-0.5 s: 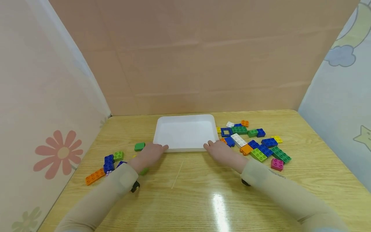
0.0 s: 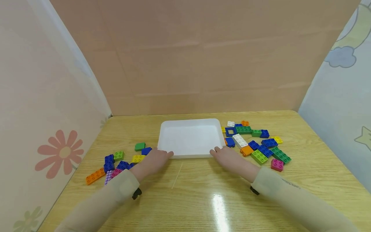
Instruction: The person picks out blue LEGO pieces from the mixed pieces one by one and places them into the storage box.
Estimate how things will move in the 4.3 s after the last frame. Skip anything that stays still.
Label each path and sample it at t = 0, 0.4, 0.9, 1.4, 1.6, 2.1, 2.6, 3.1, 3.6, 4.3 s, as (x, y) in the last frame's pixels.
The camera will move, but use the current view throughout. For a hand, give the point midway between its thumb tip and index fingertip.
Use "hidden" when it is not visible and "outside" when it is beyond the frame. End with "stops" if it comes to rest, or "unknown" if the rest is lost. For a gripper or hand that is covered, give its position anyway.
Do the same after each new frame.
white plastic tray: (191, 138) (195, 142) (198, 148) (200, 152) stops
left hand: (170, 160) (172, 165) (171, 174) (175, 178) (177, 173) (170, 150) (171, 154) stops
right hand: (219, 158) (223, 163) (228, 172) (232, 177) (231, 177) (231, 177) (231, 177) (231, 177) (230, 177) (244, 121)

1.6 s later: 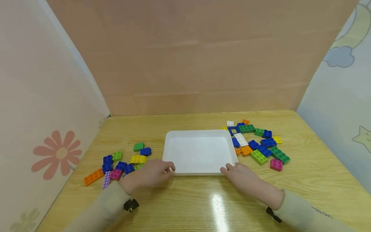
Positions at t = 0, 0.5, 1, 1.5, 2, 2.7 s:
left hand: (176, 173) (169, 150) (170, 155) stops
right hand: (231, 177) (230, 177) (231, 177) (230, 177) (229, 177) (243, 121)

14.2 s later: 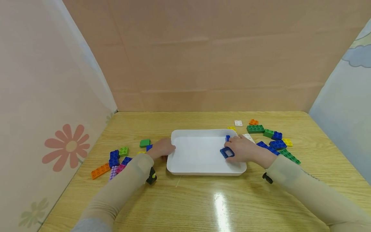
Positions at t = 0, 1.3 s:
right hand: (229, 156) (242, 138)

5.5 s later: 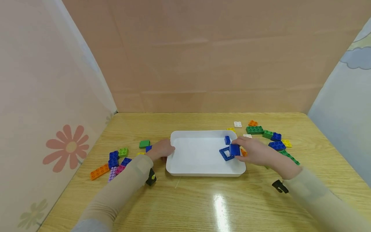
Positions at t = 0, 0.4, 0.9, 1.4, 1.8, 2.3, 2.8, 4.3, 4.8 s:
tall smooth blue brick: (235, 150) (235, 159) (234, 166) stops
right hand: (238, 153) (237, 164) (237, 170) (236, 171) (236, 170) (237, 159) (254, 140) (282, 129) (280, 138)

